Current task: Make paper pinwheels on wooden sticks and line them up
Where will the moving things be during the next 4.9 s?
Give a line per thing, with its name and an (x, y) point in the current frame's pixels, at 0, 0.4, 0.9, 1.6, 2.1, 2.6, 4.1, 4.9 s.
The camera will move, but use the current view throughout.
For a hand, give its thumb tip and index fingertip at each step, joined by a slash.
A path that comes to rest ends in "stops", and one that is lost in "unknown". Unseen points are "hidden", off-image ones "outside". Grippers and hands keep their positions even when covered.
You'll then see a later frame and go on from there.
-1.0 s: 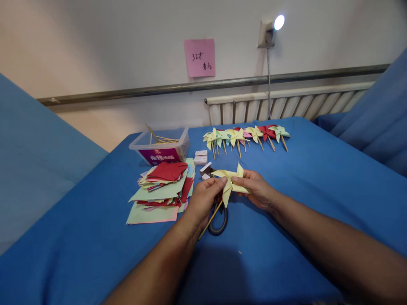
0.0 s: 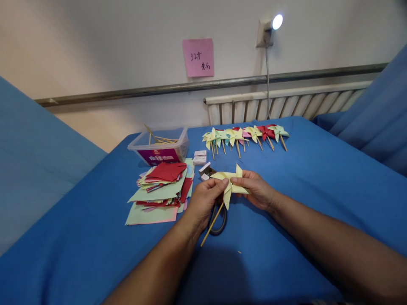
yellow paper pinwheel on wooden stick: (230, 183) (231, 184) (211, 172) (216, 172) (213, 172) (212, 176) (194, 159) (247, 132)
left hand: (229, 181)/(228, 188) (234, 184)/(230, 189) (213, 172)/(211, 177) (219, 174)/(216, 178) (216, 173)/(212, 176) (215, 174)/(209, 177) (195, 164)/(192, 161) (219, 179)/(217, 177)
right hand: (230, 180)/(228, 180) (230, 182)/(227, 179) (214, 204)/(216, 199) (212, 205)/(218, 209) (216, 204)/(222, 208) (215, 209)/(221, 212) (213, 199)/(220, 198) (253, 152)/(253, 157)

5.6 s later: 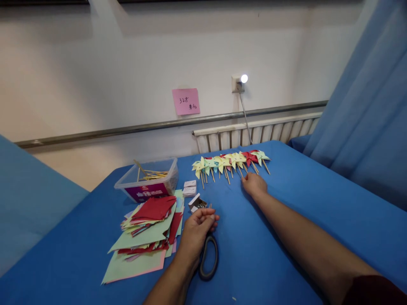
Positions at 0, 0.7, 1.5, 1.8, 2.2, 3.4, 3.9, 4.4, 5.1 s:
left hand: (217, 215)/(215, 212) (219, 218)/(217, 215) (219, 224)/(220, 218) (180, 208)/(177, 201) (171, 216)/(163, 216) (154, 216)/(151, 227) unknown
right hand: (243, 178)/(246, 182) (244, 177)/(247, 182) (220, 214)/(222, 216) (220, 222)/(224, 222) (218, 225)/(221, 224) (220, 224)/(224, 224) (220, 228)/(223, 227) stops

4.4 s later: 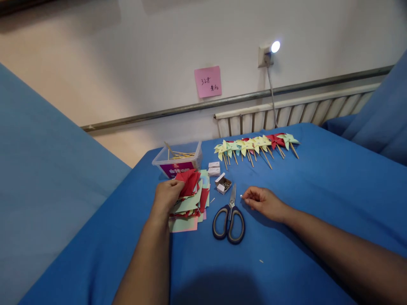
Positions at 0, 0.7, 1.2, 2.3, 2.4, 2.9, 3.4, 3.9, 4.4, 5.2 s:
red paper square with diagonal cuts: (187, 180) (189, 180) (188, 178) (181, 176) (177, 172) (249, 191) (251, 197) (253, 187) (243, 195) (245, 194)
left hand: (184, 184)/(183, 190) (196, 186)/(188, 188) (189, 187)/(189, 192) (173, 175)/(174, 179) (168, 172)/(170, 176) (238, 206)/(238, 208) (241, 209)/(245, 208) (237, 194)/(229, 179) (234, 192)/(229, 195) (235, 190)/(233, 201)
right hand: (244, 203)/(245, 201) (244, 203)/(244, 202) (244, 203)/(244, 202) (244, 204)/(244, 202) (243, 203)/(244, 202) (261, 173)/(243, 191) (247, 192)/(243, 191) (252, 185)/(246, 183) (249, 192)/(238, 189) (248, 191)/(241, 187)

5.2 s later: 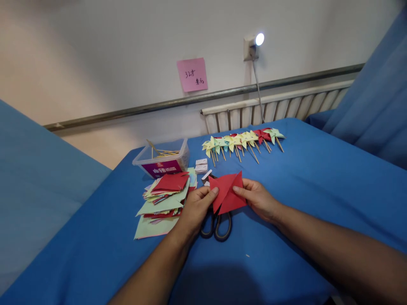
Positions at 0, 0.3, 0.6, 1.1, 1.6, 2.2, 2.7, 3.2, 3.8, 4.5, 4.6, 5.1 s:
left hand: (220, 189)/(219, 200) (223, 192)/(222, 197) (224, 193)/(220, 195) (222, 192)/(220, 198) (218, 186)/(224, 184) (221, 191)/(222, 195) (221, 190)/(220, 196) (221, 190)/(223, 191) (211, 184)/(220, 180) (226, 193)/(225, 195) (224, 191)/(223, 194) (223, 192)/(223, 193)
right hand: (234, 189)/(227, 185) (234, 188)/(229, 187) (233, 191)/(229, 188) (233, 191)/(229, 191) (240, 191)/(230, 187) (238, 195)/(230, 190) (239, 195)/(231, 191) (241, 194)/(230, 191) (234, 184)/(236, 192) (233, 188)/(233, 194) (233, 188)/(234, 195) (232, 190)/(238, 195)

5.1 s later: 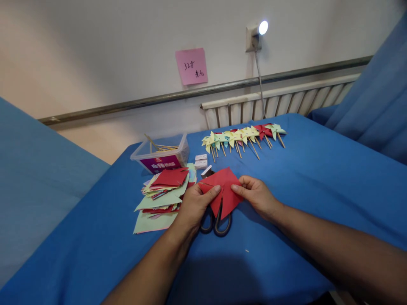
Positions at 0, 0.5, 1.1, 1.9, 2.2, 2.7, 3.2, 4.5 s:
red paper square with diagonal cuts: (223, 190) (222, 189) (215, 185) (217, 186) stops
left hand: (223, 187)/(222, 188) (220, 183)/(225, 184) (212, 181)/(213, 176) (215, 183)/(217, 176) (217, 183)/(219, 177) (223, 188)/(224, 186) (227, 191)/(227, 187) (229, 192)/(229, 195)
right hand: (232, 186)/(238, 191) (232, 184)/(236, 190) (235, 193)/(233, 174) (230, 203)/(223, 197) (229, 200)/(227, 199) (232, 195)/(232, 199) stops

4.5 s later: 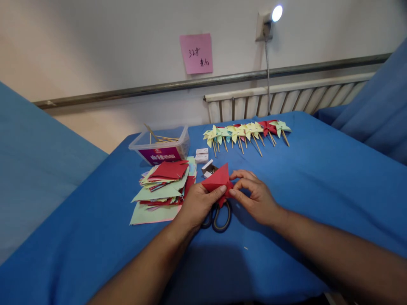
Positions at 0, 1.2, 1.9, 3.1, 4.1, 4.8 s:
red paper square with diagonal cuts: (219, 182) (226, 203) (227, 185) (220, 182) stops
left hand: (230, 187)/(229, 191) (232, 204)/(231, 204) (228, 186)/(230, 189) (225, 185)/(224, 180) (230, 187)/(227, 182) (231, 188)/(228, 184)
right hand: (231, 191)/(234, 196) (228, 203)/(227, 191) (232, 187)/(235, 177) (232, 195)/(231, 196) (234, 190)/(236, 196) (232, 191)/(235, 197)

